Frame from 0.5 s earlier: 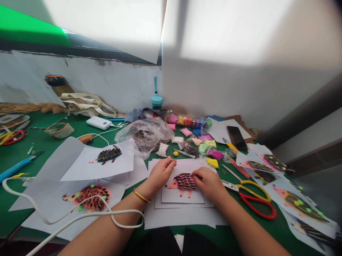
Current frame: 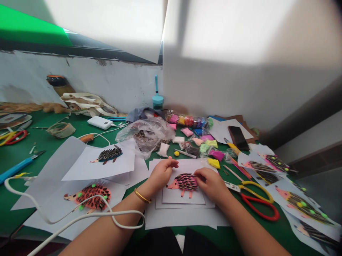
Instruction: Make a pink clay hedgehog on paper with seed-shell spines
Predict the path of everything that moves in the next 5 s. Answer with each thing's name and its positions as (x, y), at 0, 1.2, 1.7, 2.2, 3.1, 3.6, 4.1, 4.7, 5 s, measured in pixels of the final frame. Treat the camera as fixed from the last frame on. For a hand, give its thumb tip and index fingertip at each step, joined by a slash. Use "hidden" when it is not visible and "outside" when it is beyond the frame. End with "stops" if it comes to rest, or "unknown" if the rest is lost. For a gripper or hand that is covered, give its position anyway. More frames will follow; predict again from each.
handful of sunflower seed shells: hidden hidden hidden hidden (168, 163) (173, 170) (171, 171) (174, 170) (169, 171)
left hand: (170, 168)/(179, 165) (148, 145)/(148, 146) (156, 131)/(154, 132) (145, 118)/(145, 119) (168, 155)/(175, 150) (175, 160)/(180, 157) (174, 159)/(179, 160) (174, 159)/(181, 157) (174, 158)/(182, 155)
right hand: (198, 178)/(194, 176) (201, 171)/(198, 169) (200, 170)/(197, 168) (202, 171)/(197, 168) (198, 170)/(194, 169) (182, 164)/(176, 160) (177, 166)/(173, 165) (183, 160)/(180, 159) (174, 175)/(171, 173)

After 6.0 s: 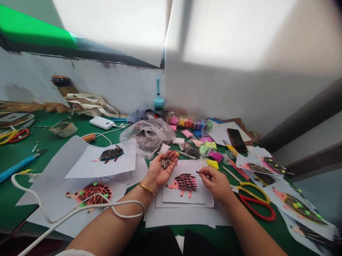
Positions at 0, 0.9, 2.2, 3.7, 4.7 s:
right hand: (202, 174)/(199, 173) (198, 179)/(195, 180) (197, 180)/(194, 180) (198, 178)/(195, 179) (199, 178)/(194, 176)

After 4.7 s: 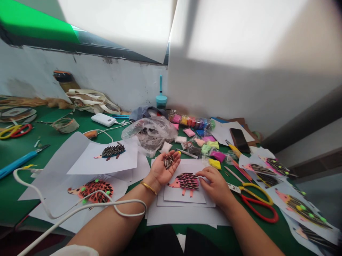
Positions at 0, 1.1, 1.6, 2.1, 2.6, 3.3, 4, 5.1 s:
handful of sunflower seed shells: (169, 161) (175, 168) (176, 166) stops
single sunflower seed shell: hidden hidden (192, 165) (198, 179) (197, 179) (196, 179) (196, 178) hidden
left hand: (167, 154)/(172, 151) (176, 159)/(184, 153) stops
right hand: (201, 178)/(196, 175) (184, 169)/(181, 165) (197, 166)/(194, 166) (202, 181)/(200, 182) (201, 182)/(198, 182) (199, 181)/(196, 181) (200, 182)/(196, 178) (201, 178)/(195, 174)

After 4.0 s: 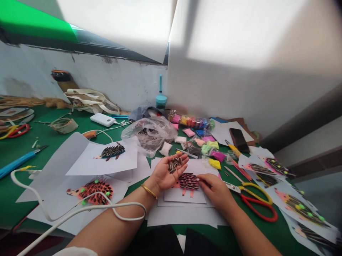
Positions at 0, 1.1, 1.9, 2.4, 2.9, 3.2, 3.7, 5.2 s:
single sunflower seed shell: hidden hidden hidden (187, 160) (199, 170) (200, 181) (200, 183) (199, 183)
right hand: (201, 182)/(196, 178) (201, 178)/(196, 174) (183, 168)/(181, 168) (192, 161)/(190, 160) (201, 170)/(201, 171) (205, 182)/(204, 183) (203, 184)/(201, 186) (202, 185)/(199, 184)

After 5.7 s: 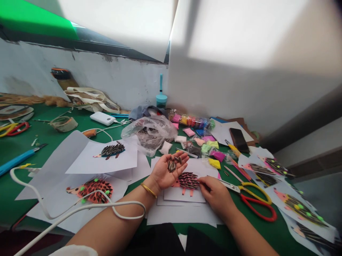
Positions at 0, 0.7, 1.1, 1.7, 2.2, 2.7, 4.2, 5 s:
single sunflower seed shell: hidden hidden (188, 155) (202, 180) (200, 184) (199, 186) (198, 186) hidden
right hand: (202, 184)/(197, 182) (189, 166)/(185, 163) (191, 159)/(188, 159) (206, 183)/(203, 178) (205, 186)/(202, 187) (203, 186)/(200, 187) (202, 187)/(198, 188) (203, 184)/(198, 183)

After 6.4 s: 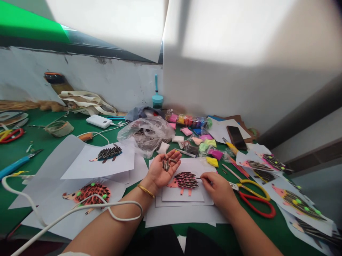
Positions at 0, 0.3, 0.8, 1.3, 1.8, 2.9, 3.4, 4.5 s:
handful of sunflower seed shells: (166, 165) (167, 165) (167, 165) (167, 166) (166, 165) (167, 166) (169, 168) (161, 153)
left hand: (168, 156)/(174, 150) (168, 156)/(174, 151) (168, 156)/(174, 151) (169, 157)/(174, 151) (168, 157)/(174, 151) (169, 156)/(174, 151) (169, 154)/(178, 153) (167, 146)/(167, 141)
right hand: (204, 179)/(200, 180) (201, 179)/(198, 180) (201, 179)/(197, 180) (200, 181)/(196, 182) (200, 179)/(196, 180) (200, 182)/(196, 182) (199, 176)/(194, 175) (203, 164)/(200, 165)

